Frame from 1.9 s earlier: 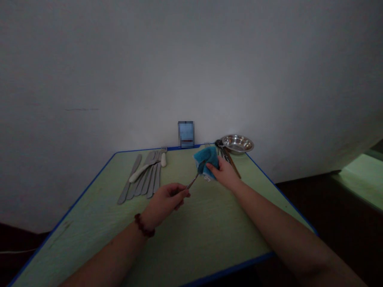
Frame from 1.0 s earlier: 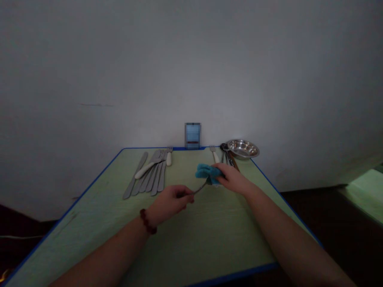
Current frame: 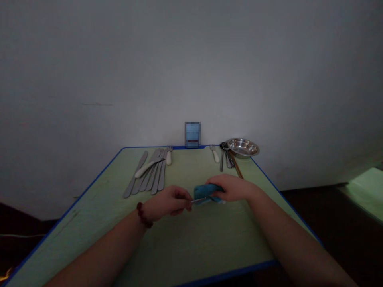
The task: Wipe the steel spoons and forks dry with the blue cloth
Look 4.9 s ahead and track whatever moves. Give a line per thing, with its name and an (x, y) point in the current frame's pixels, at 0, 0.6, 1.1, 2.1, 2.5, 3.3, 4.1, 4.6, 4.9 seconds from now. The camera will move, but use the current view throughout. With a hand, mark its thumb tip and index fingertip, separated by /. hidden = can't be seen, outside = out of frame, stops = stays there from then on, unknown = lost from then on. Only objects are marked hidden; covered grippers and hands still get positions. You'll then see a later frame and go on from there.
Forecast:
blue cloth: (207, 192) (208, 191) (210, 166) (210, 168) (206, 170) (211, 166) stops
large steel spoon: (202, 199) (202, 199) (201, 182) (205, 184) (203, 184) (200, 177) (200, 178) stops
left hand: (191, 206)/(192, 212) (191, 205)/(191, 209) (191, 192)/(190, 195) (204, 198)/(202, 201) (203, 196)/(200, 201) (196, 190)/(194, 192) (192, 191)/(190, 193) (195, 192)/(193, 195) (197, 191)/(195, 195)
right hand: (214, 195)/(209, 193) (212, 196)/(209, 191) (210, 170)/(210, 166) (211, 167)/(211, 166) (208, 171)/(207, 169) (211, 166)/(210, 163) stops

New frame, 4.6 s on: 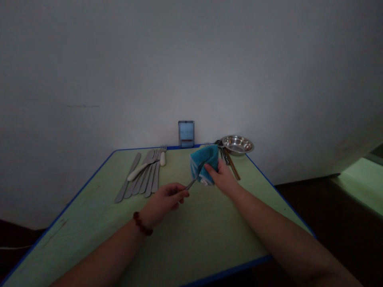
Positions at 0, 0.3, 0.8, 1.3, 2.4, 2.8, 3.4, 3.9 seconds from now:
blue cloth: (205, 163) (205, 162) (200, 167) (200, 168) (203, 164) (199, 172) (195, 184) (197, 188)
large steel spoon: (195, 179) (194, 180) (194, 184) (194, 184) (191, 177) (190, 181) (185, 190) (186, 193)
left hand: (189, 192)/(187, 195) (191, 192)/(189, 195) (196, 195)/(193, 199) (196, 195)/(193, 199) (182, 188)/(181, 191) (179, 189)/(181, 190) (182, 192)/(185, 197) (182, 195)/(184, 201)
right hand: (205, 165)/(204, 159) (206, 166)/(204, 159) (201, 169)/(199, 164) (200, 171)/(200, 164) (205, 170)/(203, 160) (207, 177)/(198, 168) (204, 185)/(194, 180) (204, 189)/(194, 184)

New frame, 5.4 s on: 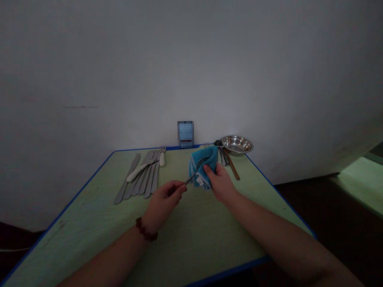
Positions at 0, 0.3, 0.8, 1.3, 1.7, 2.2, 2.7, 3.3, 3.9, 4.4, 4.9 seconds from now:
blue cloth: (203, 166) (204, 165) (208, 163) (211, 158) (209, 158) (205, 164) (199, 169) (197, 170) (196, 172) (198, 171) (204, 167)
large steel spoon: (193, 175) (195, 178) (199, 179) (199, 178) (202, 179) (200, 181) (198, 181) (198, 182) (198, 181) (199, 180) (202, 179)
left hand: (187, 187)/(187, 189) (191, 192)/(193, 189) (194, 199)/(196, 200) (194, 203)/(188, 213) (194, 207)/(189, 217) (196, 204)/(191, 214) (198, 203)/(195, 212) (201, 207)/(200, 213) (200, 203)/(198, 211) (199, 202)/(198, 211) (198, 202)/(197, 206)
right hand: (204, 166)/(203, 165) (206, 164)/(205, 163) (209, 162)/(208, 159) (210, 161)/(210, 156) (210, 161)/(210, 155) (206, 165)/(205, 161) (201, 169)/(200, 167) (202, 168)/(201, 167) (198, 172)/(198, 169) (199, 171)/(199, 167) (206, 163)/(206, 162)

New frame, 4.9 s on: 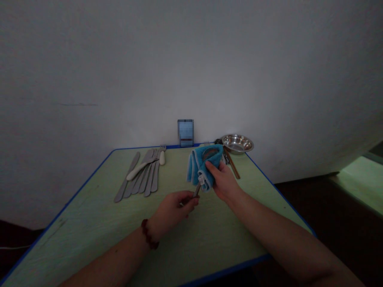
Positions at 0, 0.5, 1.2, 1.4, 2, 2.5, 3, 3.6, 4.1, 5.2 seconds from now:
blue cloth: (204, 165) (208, 162) (200, 169) (200, 170) (203, 167) (207, 162) (207, 163) (198, 171) (198, 171) (194, 174)
large steel spoon: (202, 177) (204, 176) (202, 171) (201, 169) (203, 173) (206, 174) (205, 173) (201, 164) (202, 164) (197, 169)
left hand: (199, 200)/(197, 205) (197, 203)/(196, 209) (201, 202)/(197, 209) (200, 201)/(198, 207) (201, 202)/(199, 209) (200, 202)/(199, 207) (200, 202)/(197, 208) (199, 195)/(196, 203) (198, 194)/(195, 201) (182, 179)/(181, 181)
right hand: (206, 162)/(206, 160) (210, 159)/(210, 157) (202, 168)/(202, 166) (201, 169)/(200, 167) (205, 163)/(205, 163) (210, 158)/(210, 158) (209, 160)/(208, 159) (199, 170)/(199, 170) (200, 170)/(199, 170) (196, 174)/(195, 173)

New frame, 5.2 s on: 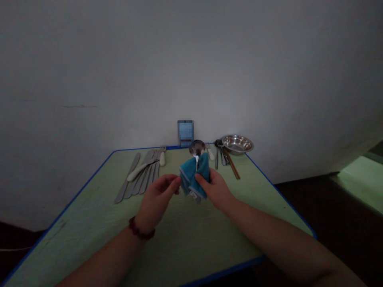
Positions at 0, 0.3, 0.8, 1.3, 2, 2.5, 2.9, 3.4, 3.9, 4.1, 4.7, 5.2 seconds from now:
blue cloth: (194, 175) (192, 181) (191, 185) (189, 189) (189, 189) (187, 191) (187, 192) (186, 193) (186, 197) stops
large steel spoon: (197, 170) (190, 175) (187, 178) (184, 181) (182, 182) (176, 181) (174, 179) (170, 177) (169, 175) (172, 178) (176, 181) (168, 175)
left hand: (182, 180)/(181, 182) (183, 181)/(183, 178) (185, 181)/(185, 179) (185, 183)/(186, 181) (185, 185)/(183, 188) (179, 180)/(178, 181) (176, 177)/(174, 178) (171, 173)/(168, 174) (170, 173)/(170, 172) (175, 177)/(175, 176) (179, 181)/(179, 180) (168, 173)/(167, 174)
right hand: (196, 175)/(196, 174) (191, 184)/(190, 180) (189, 188)/(188, 183) (187, 192)/(186, 187) (185, 194)/(187, 189) (185, 196)/(186, 191) (185, 196)/(186, 190) (185, 196)/(186, 192) (184, 198)/(184, 193) (183, 199)/(182, 195) (183, 197)/(181, 194) (184, 195)/(184, 195)

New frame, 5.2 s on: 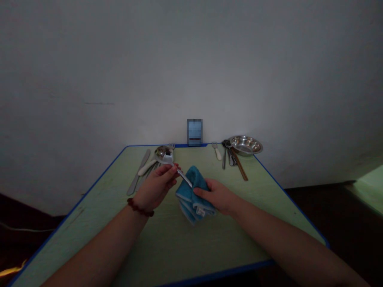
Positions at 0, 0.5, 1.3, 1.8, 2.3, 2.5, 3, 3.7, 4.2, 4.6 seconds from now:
blue cloth: (195, 195) (196, 193) (199, 183) (196, 189) (197, 188) (197, 189) (196, 189) (202, 174) stops
large steel spoon: (178, 171) (174, 168) (169, 165) (172, 165) (174, 166) (175, 165) (176, 162) (179, 164) (192, 166) (201, 168)
left hand: (178, 169)/(177, 169) (175, 166)/(175, 165) (168, 163)/(169, 161) (172, 163)/(174, 159) (186, 172)/(185, 165) (188, 173)/(190, 175) (190, 176)/(190, 170) (193, 181)/(193, 171) (197, 190)/(196, 185) (196, 194)/(200, 188)
right hand: (193, 191)/(192, 191) (194, 189)/(193, 188) (198, 180)/(197, 179) (195, 187)/(193, 184) (195, 186)/(192, 183) (193, 188)/(192, 184) (194, 188)/(192, 186) (202, 174)/(201, 171) (199, 179)/(197, 177) (198, 180)/(198, 176)

